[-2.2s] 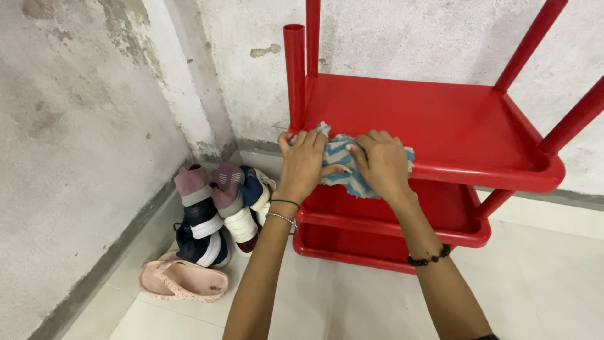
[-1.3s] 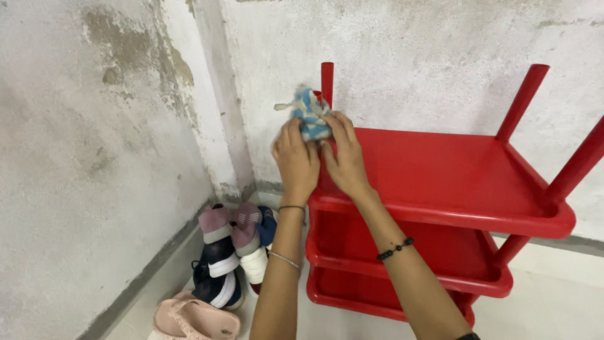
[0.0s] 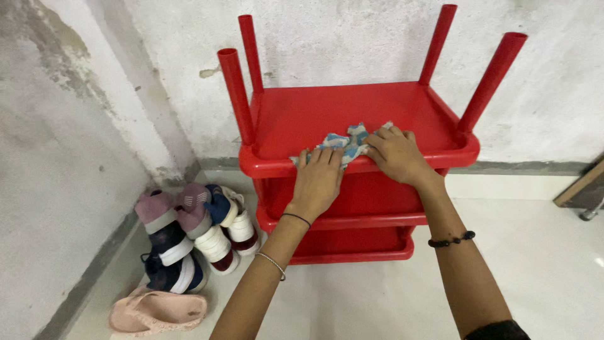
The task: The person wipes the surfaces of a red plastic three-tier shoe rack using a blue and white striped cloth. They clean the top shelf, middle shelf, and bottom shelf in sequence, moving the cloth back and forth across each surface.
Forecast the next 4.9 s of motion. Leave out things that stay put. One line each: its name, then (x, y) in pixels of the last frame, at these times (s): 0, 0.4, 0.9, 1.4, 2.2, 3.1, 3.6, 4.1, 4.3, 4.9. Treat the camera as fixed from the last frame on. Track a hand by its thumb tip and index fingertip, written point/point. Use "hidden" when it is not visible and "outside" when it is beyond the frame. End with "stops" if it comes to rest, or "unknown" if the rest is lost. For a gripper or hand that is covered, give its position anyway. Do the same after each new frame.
blue and white striped cloth: (347, 145) (418, 141) (495, 57) (460, 146) (347, 154) (337, 159) (285, 158) (356, 152) (364, 153) (303, 129)
left hand: (341, 169)/(341, 147) (397, 150)/(402, 138) (498, 85)/(484, 47) (441, 139)/(448, 126) (327, 162)/(327, 147) (342, 172)/(326, 152) (285, 173)/(274, 154) (354, 168)/(346, 151) (354, 155)/(346, 152) (289, 125)/(282, 112)
right hand: (366, 152)/(365, 144) (439, 154)/(430, 145) (500, 81)/(508, 59) (469, 142)/(470, 134) (340, 180)/(344, 154) (347, 157)/(354, 156) (291, 167)/(299, 156) (373, 154)/(374, 153) (388, 151)/(380, 151) (311, 121)/(308, 118)

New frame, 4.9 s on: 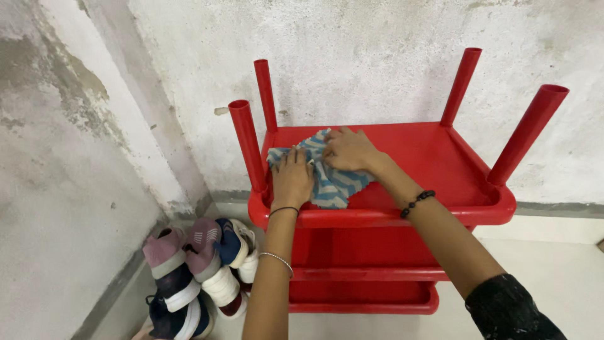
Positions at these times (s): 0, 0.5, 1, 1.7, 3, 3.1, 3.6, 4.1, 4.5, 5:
blue and white striped cloth: (323, 170) (318, 146) (408, 143) (424, 172) (326, 153) (338, 152) (415, 156) (396, 181) (333, 175) (337, 189)
left hand: (308, 167)/(301, 152) (319, 177)/(304, 155) (322, 177)/(319, 160) (330, 191)/(319, 172) (323, 191)/(306, 167) (322, 191)/(307, 167) (320, 191)/(309, 168) (318, 176)/(303, 171) (316, 174)/(300, 154) (316, 175)/(308, 168)
right hand: (331, 163)/(327, 158) (306, 149)/(301, 134) (399, 135)/(401, 121) (413, 183)/(415, 160) (302, 151)/(297, 135) (312, 150)/(307, 133) (392, 142)/(399, 125) (384, 208)/(368, 183) (301, 198)/(293, 188) (326, 209)/(323, 210)

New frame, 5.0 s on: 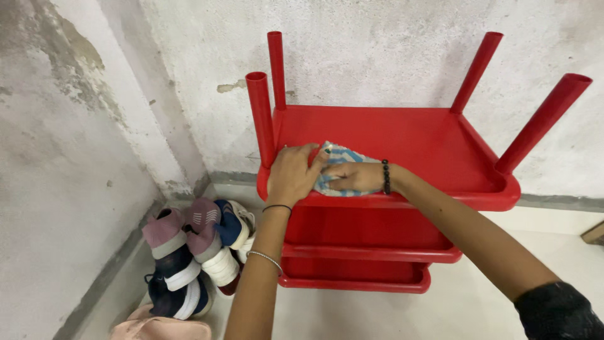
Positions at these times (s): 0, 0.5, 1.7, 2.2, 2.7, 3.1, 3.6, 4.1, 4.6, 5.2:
blue and white striped cloth: (342, 168) (465, 192) (338, 198) (460, 209) (442, 205) (346, 225) (385, 221) (393, 227) (361, 236) (348, 237)
left hand: (325, 152)/(315, 145) (316, 166)/(306, 161) (280, 212)/(266, 185) (405, 226)/(397, 188) (364, 234)/(372, 204) (301, 251)/(294, 224) (309, 254)/(301, 231) (307, 255)/(322, 235) (306, 268)/(317, 245) (309, 224)/(301, 210)
right hand: (329, 188)/(325, 189) (448, 215)/(454, 185) (305, 203)/(317, 177) (430, 213)/(440, 188) (421, 209)/(418, 190) (328, 236)/(324, 222) (349, 215)/(361, 189) (373, 245)/(364, 230) (351, 252)/(340, 239) (315, 254)/(306, 248)

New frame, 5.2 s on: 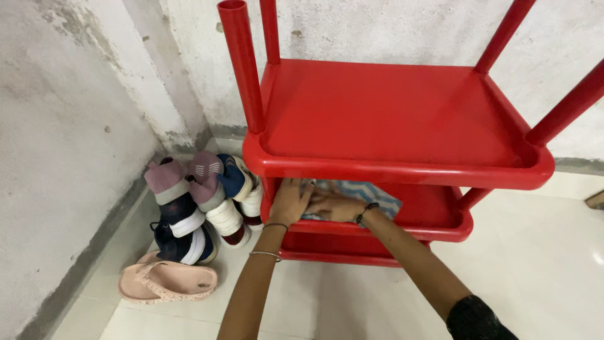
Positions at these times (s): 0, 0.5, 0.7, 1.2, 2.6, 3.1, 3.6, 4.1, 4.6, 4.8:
blue and white striped cloth: (351, 199) (349, 196) (408, 195) (337, 188) (352, 233) (286, 225) (383, 235) (420, 239) (424, 240) (425, 240)
left hand: (310, 185)/(302, 170) (319, 193)/(305, 169) (321, 199)/(308, 174) (316, 190)/(306, 171) (321, 227)/(337, 216) (275, 238)/(276, 211) (377, 240)/(371, 221) (420, 241)/(410, 220) stops
right hand: (316, 215)/(307, 209) (340, 162)/(344, 155) (402, 155)/(410, 150) (324, 156)/(330, 150) (380, 234)/(357, 214) (302, 227)/(291, 212) (393, 237)/(385, 216) (428, 239)/(426, 219) (431, 239)/(434, 222) (432, 239)/(435, 220)

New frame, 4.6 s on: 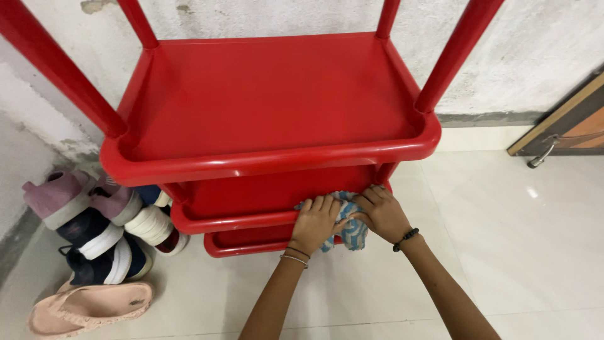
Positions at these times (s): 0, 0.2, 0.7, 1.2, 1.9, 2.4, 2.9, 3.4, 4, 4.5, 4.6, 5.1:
blue and white striped cloth: (346, 219) (347, 219) (355, 212) (370, 210) (392, 168) (388, 171) (384, 174) (382, 197) (240, 213) (190, 220) (200, 216) (302, 210)
left hand: (347, 220)/(332, 204) (347, 221)/(334, 203) (353, 222)/(354, 197) (355, 201)/(360, 196) (399, 178)/(385, 150) (408, 160)/(407, 153) (392, 191)/(375, 159) (365, 199)/(374, 183) (221, 229)/(227, 216) (175, 246)/(171, 221) (188, 251)/(181, 223) (269, 250)/(287, 226)
right hand: (352, 217)/(354, 199) (352, 217)/(355, 197) (361, 217)/(363, 199) (396, 197)/(394, 186) (392, 175)/(399, 155) (404, 148)/(413, 128) (392, 183)/(400, 161) (387, 204)/(392, 199) (257, 228)/(248, 207) (203, 233)/(177, 217) (216, 229)/(190, 217) (317, 220)/(296, 208)

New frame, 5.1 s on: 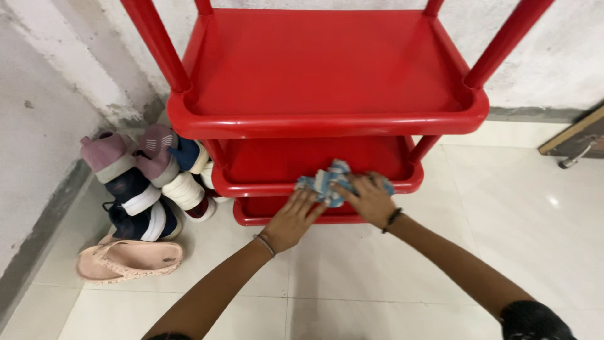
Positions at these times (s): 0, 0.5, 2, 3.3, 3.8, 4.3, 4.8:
blue and white striped cloth: (338, 184) (323, 177) (357, 174) (285, 180) (313, 177) (297, 176) (253, 177)
left hand: (303, 220)/(322, 198) (290, 207)/(304, 184) (348, 187)/(357, 174) (279, 206)/(289, 179) (301, 195)/(319, 176) (283, 192)/(296, 171) (240, 190)/(248, 167)
right hand: (352, 194)/(333, 181) (338, 180)/(335, 164) (366, 196)/(368, 179) (312, 195)/(302, 176) (342, 190)/(332, 173) (319, 194)/(311, 171) (272, 185)/(256, 174)

